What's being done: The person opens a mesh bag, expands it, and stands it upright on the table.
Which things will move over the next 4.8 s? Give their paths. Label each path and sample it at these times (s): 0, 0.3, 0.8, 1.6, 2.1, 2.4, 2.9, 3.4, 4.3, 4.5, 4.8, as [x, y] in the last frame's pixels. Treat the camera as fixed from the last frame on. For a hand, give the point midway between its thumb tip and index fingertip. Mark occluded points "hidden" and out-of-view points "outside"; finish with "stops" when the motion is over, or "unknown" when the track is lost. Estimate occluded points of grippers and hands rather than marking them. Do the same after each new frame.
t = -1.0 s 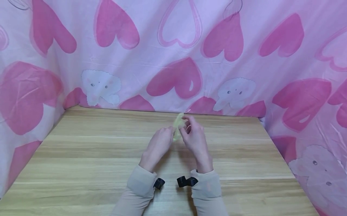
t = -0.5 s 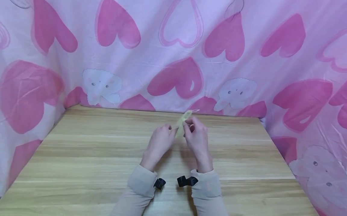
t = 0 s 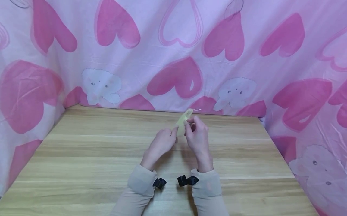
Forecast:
yellow mesh drawstring bag: [183, 122] [179, 120] [179, 118] [179, 117] [181, 115] [182, 115] [182, 112] [182, 113] [178, 114] stops
left hand: [177, 135] [174, 131] [173, 116] [174, 119] [174, 119] [174, 119] [172, 119] [171, 114] [168, 114] stops

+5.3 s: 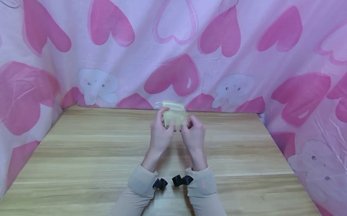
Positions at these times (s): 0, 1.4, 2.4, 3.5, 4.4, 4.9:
yellow mesh drawstring bag: [174, 115] [175, 135] [171, 127] [173, 131] [178, 127] [176, 121]
left hand: [171, 114] [175, 123] [167, 121] [171, 124] [177, 126] [161, 116]
right hand: [186, 124] [181, 126] [178, 137] [184, 128] [181, 129] [187, 125]

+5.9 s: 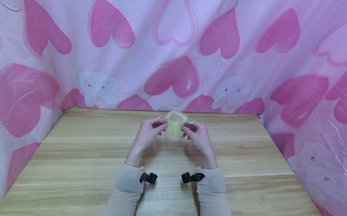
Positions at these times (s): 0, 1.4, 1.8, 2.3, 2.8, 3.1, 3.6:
yellow mesh drawstring bag: [175, 126] [172, 136] stops
left hand: [168, 124] [164, 137] [160, 134] [161, 121] [170, 128] [170, 131] [169, 132]
right hand: [182, 127] [179, 138] [180, 134] [185, 122] [176, 129] [177, 131] [176, 132]

